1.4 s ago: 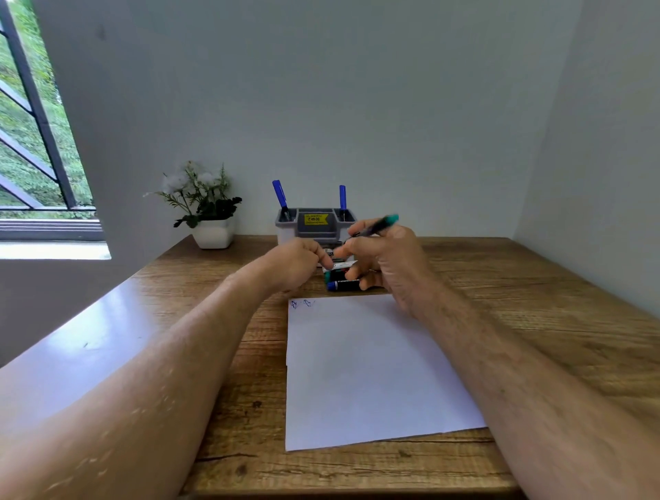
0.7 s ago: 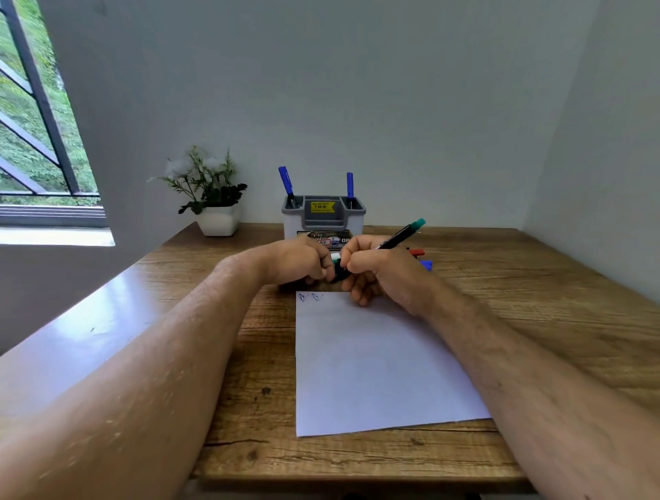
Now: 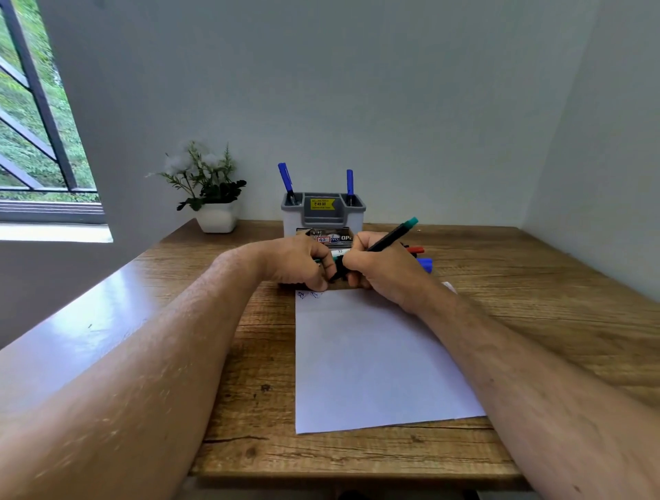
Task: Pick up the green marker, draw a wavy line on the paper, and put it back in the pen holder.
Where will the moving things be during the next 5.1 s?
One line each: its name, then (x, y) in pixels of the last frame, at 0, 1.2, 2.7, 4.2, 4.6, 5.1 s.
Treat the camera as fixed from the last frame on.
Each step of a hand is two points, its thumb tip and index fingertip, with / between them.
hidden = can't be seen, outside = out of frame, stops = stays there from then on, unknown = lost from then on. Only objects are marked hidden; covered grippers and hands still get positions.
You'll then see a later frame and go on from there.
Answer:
green marker with black barrel: (375, 248) (368, 253) (397, 217) (372, 214) (369, 212) (365, 213)
left hand: (325, 288)/(335, 279) (325, 288)/(338, 278) (310, 212)/(327, 197) (302, 204)/(312, 195) (304, 203)/(312, 195) (317, 205)/(326, 198)
right hand: (342, 259)/(354, 265) (336, 268)/(348, 275) (378, 207)/(374, 213) (380, 208)/(388, 219) (376, 206)/(384, 218) (370, 205)/(372, 217)

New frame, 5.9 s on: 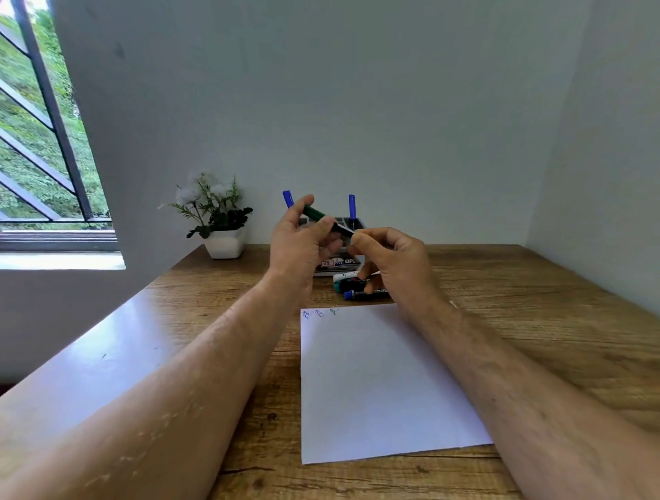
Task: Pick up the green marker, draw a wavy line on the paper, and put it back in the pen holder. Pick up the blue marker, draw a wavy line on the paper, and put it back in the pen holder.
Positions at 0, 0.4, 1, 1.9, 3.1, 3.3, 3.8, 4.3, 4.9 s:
green marker with black barrel: (341, 229) (279, 183) (303, 200) (304, 217) stops
thick blue marker with black and white barrel: (370, 295) (370, 295) (370, 295) (362, 301) (368, 232) (352, 253) (367, 265) (377, 271) (388, 269)
left hand: (325, 222)/(311, 198) (267, 175)/(231, 123) (309, 207)/(295, 174) (344, 246)/(350, 227) (325, 218)/(331, 218) (318, 222)/(324, 212) (338, 227)/(346, 207) (299, 212)/(302, 192) (317, 267)/(340, 273)
right hand: (358, 233)/(356, 235) (355, 239)/(355, 248) (349, 243)/(349, 252) (372, 294)/(358, 286) (381, 232)/(381, 226) (355, 261)/(354, 249) (357, 237)/(342, 258) (365, 237)/(348, 262) (360, 259)/(355, 280)

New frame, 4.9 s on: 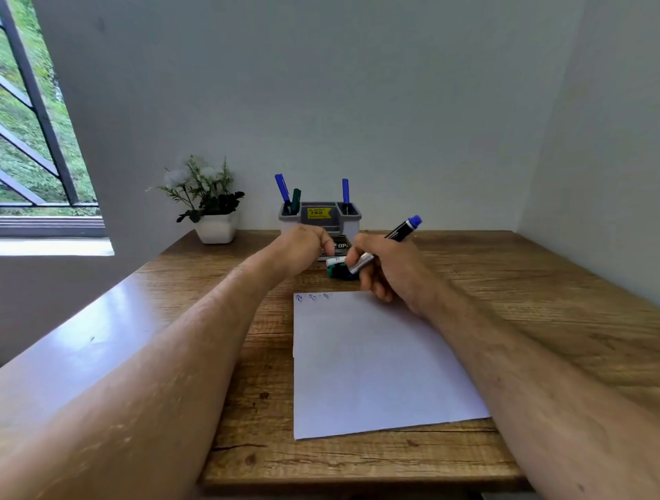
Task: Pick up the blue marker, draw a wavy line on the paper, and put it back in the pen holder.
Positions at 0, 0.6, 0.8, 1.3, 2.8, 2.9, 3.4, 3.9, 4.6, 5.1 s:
thick blue marker with black and white barrel: (382, 245) (371, 263) (373, 265) (374, 264) (371, 219) (370, 221) (352, 230) (336, 222) (274, 170) (292, 185)
left hand: (310, 250)/(333, 256) (332, 291)/(332, 279) (330, 294)/(332, 279) (329, 294)/(331, 279) (317, 212)/(328, 206) (322, 212)/(330, 206) (315, 206)/(316, 206) (349, 223)/(326, 207) (278, 168)/(244, 135) (288, 184)/(286, 154)
right hand: (353, 241)/(348, 262) (347, 267)/(361, 273) (347, 268)/(362, 273) (351, 264)/(366, 273) (377, 212)/(373, 217) (374, 214)/(370, 217) (356, 229)/(355, 232) (350, 229)/(356, 237) (352, 235)/(353, 252) (345, 238)/(351, 256)

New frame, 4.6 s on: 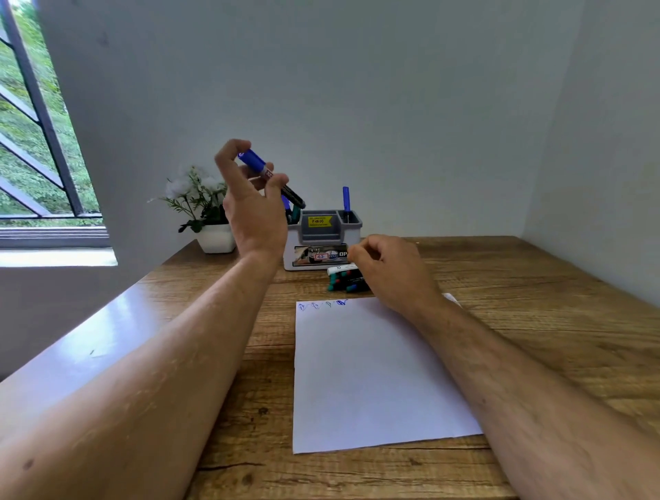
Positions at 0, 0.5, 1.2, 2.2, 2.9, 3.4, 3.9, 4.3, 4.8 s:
thick blue marker with black and white barrel: (273, 180) (292, 194) hidden (295, 210) stops
slim blue marker with teal end: (358, 288) (358, 288) (368, 286) (379, 230) (353, 244) (355, 245) (387, 263) (397, 258) (392, 267)
left hand: (278, 177)/(244, 146) (289, 193)/(286, 163) (315, 200)/(324, 186) (341, 225)/(354, 224) (324, 229)/(325, 198) (332, 227)/(341, 204) (313, 252)/(339, 244) (335, 288)/(337, 287) (337, 302)/(343, 301)
right hand: (352, 244)/(354, 261) (345, 246)/(352, 264) (382, 280)/(365, 268) (392, 205)/(404, 187) (354, 242)/(351, 260) (350, 237)/(366, 266) (377, 242)/(362, 227) (365, 255)/(358, 276) (362, 284)/(371, 286)

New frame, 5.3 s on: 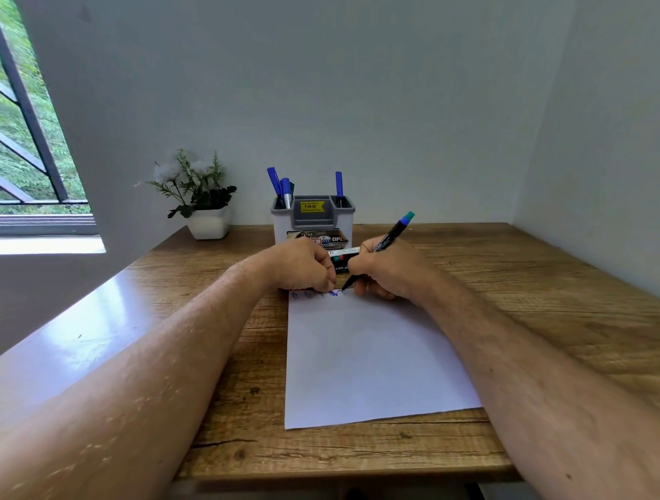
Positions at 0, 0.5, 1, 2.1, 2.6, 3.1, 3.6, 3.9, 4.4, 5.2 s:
slim blue marker with teal end: (378, 250) (382, 248) (395, 230) (364, 220) (354, 217) (348, 224) (347, 223) (338, 205) (334, 163) (339, 185)
left hand: (329, 289)/(334, 284) (329, 289)/(335, 284) (304, 229)/(327, 229) (310, 221)/(319, 196) (312, 199)/(315, 211) (306, 206)/(308, 205) (319, 209)/(306, 200) (325, 185)/(306, 168) (330, 142)/(329, 105) (322, 186)/(322, 150)
right hand: (351, 271)/(360, 271) (353, 268)/(364, 270) (356, 244)/(368, 246) (366, 212)/(369, 221) (358, 213)/(343, 209) (356, 218)/(350, 220) (353, 216)/(347, 222) (366, 200)/(357, 221) (361, 225)/(359, 232) (368, 248)/(355, 243)

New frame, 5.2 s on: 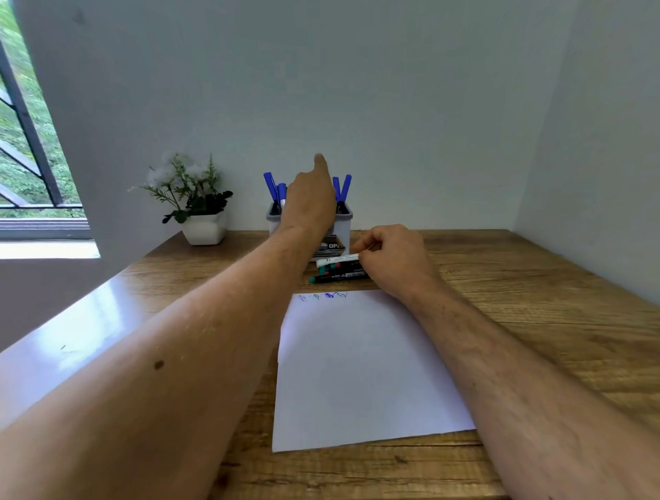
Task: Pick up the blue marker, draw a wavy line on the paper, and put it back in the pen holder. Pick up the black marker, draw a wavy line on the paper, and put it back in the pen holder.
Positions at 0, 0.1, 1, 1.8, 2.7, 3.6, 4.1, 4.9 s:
slim black marker with teal end: (343, 276) (343, 276) (349, 274) (371, 219) (371, 286) (354, 246) (370, 265) (391, 253)
left hand: (320, 192)/(319, 156) (320, 192)/(329, 171) (305, 210)/(318, 211) (323, 224)/(324, 207) (318, 244)/(338, 227) (323, 198)/(335, 200) (283, 185)/(294, 184) (340, 279)/(332, 281)
right hand: (366, 255)/(353, 251) (371, 261)/(353, 253) (358, 270)/(353, 269) (364, 211)/(372, 209) (333, 255)/(330, 263) (344, 219)/(331, 243) (355, 237)/(341, 240) (358, 273)/(360, 276)

